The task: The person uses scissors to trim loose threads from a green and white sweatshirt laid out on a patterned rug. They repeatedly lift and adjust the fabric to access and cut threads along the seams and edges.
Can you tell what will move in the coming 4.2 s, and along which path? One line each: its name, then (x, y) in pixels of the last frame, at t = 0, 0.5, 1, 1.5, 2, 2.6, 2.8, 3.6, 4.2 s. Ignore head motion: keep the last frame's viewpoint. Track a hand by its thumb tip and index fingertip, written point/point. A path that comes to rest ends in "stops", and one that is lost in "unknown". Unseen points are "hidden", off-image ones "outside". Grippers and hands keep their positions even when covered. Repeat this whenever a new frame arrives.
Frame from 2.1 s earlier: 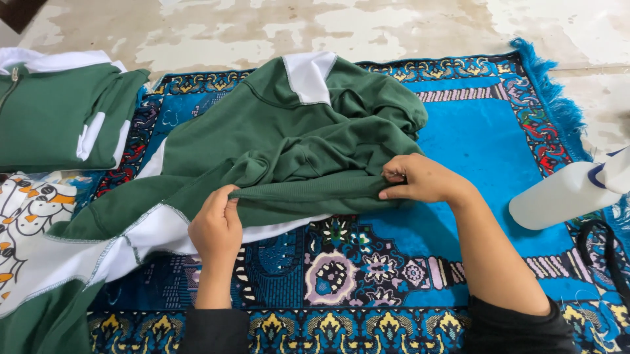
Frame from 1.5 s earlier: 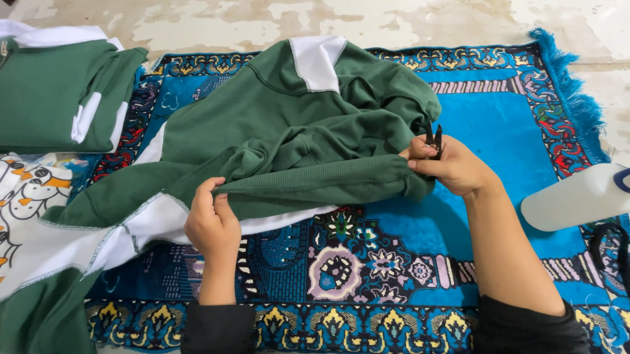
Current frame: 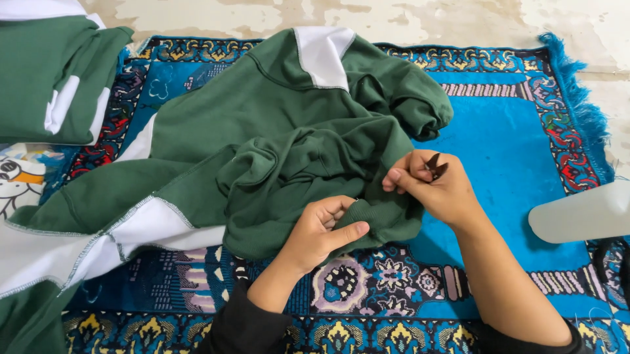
green and white sweatshirt: (276, 148) (274, 145) (267, 148) (259, 149) (254, 148) (258, 146) stops
black thread snips: (433, 170) (427, 180) (413, 217) (413, 189) (427, 174) (367, 206) stops
left hand: (369, 224)/(369, 215) (375, 234)/(378, 217) (357, 209)/(352, 188) (369, 216)/(360, 196) (362, 212)/(359, 199) (362, 213)/(365, 203) stops
right hand: (389, 173)/(426, 187) (371, 196)/(423, 196) (362, 227)/(413, 223) (363, 197)/(407, 204) (389, 192)/(415, 188) (373, 181)/(395, 212) stops

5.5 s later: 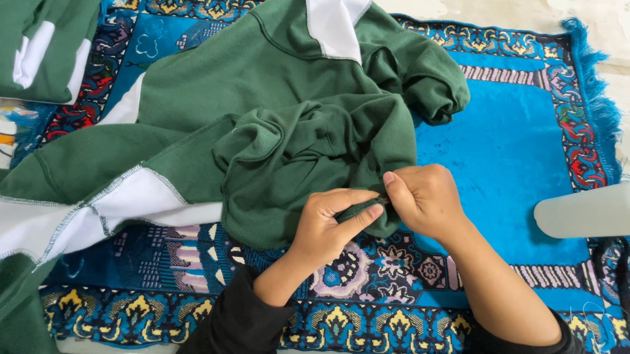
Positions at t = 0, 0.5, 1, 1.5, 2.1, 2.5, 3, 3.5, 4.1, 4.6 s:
black thread snips: (382, 201) (383, 202) (382, 202) (419, 184) (486, 182) (477, 178) (461, 171) (417, 201) (555, 127) (458, 158)
left hand: (379, 207)/(382, 199) (380, 208)/(385, 201) (379, 208)/(383, 200) (378, 206)/(381, 197) (377, 201)/(378, 191) (360, 198)/(374, 192) (364, 207)/(348, 228) (351, 201)/(360, 217) (371, 220)/(379, 235) (388, 229)/(387, 198)
right hand: (389, 170)/(414, 204) (389, 171)/(415, 205) (388, 173)/(417, 206) (385, 206)/(378, 182) (463, 205)/(455, 220) (436, 193)/(431, 191) (421, 179)/(422, 180) (379, 189)/(381, 191) (531, 114)/(510, 126) (414, 160)/(418, 150)

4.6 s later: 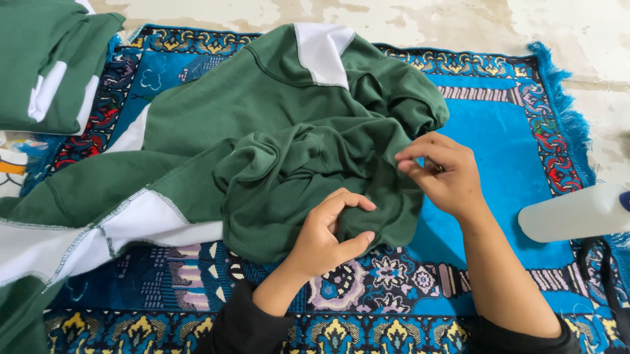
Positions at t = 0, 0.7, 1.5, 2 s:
black thread snips: (433, 168) (608, 204) hidden hidden
left hand: (373, 237)/(371, 208) (358, 219)/(357, 201) (300, 186)/(279, 157) (252, 196)/(227, 142)
right hand: (394, 172)/(397, 163) (616, 229)/(564, 258) (428, 147)/(447, 161) (397, 179)/(431, 169)

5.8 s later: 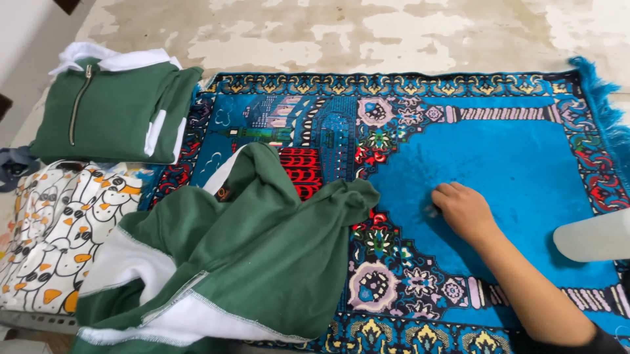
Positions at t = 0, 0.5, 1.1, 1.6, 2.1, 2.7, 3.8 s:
green and white sweatshirt: (231, 251) (231, 251) (243, 257) (297, 255) (376, 238) (392, 233) (315, 183)
right hand: (444, 200)/(442, 206) (579, 294)/(593, 295) (460, 298)/(472, 253) (385, 247)/(383, 247) (485, 181)/(467, 176) (490, 242)/(486, 216) (509, 157)/(526, 148)

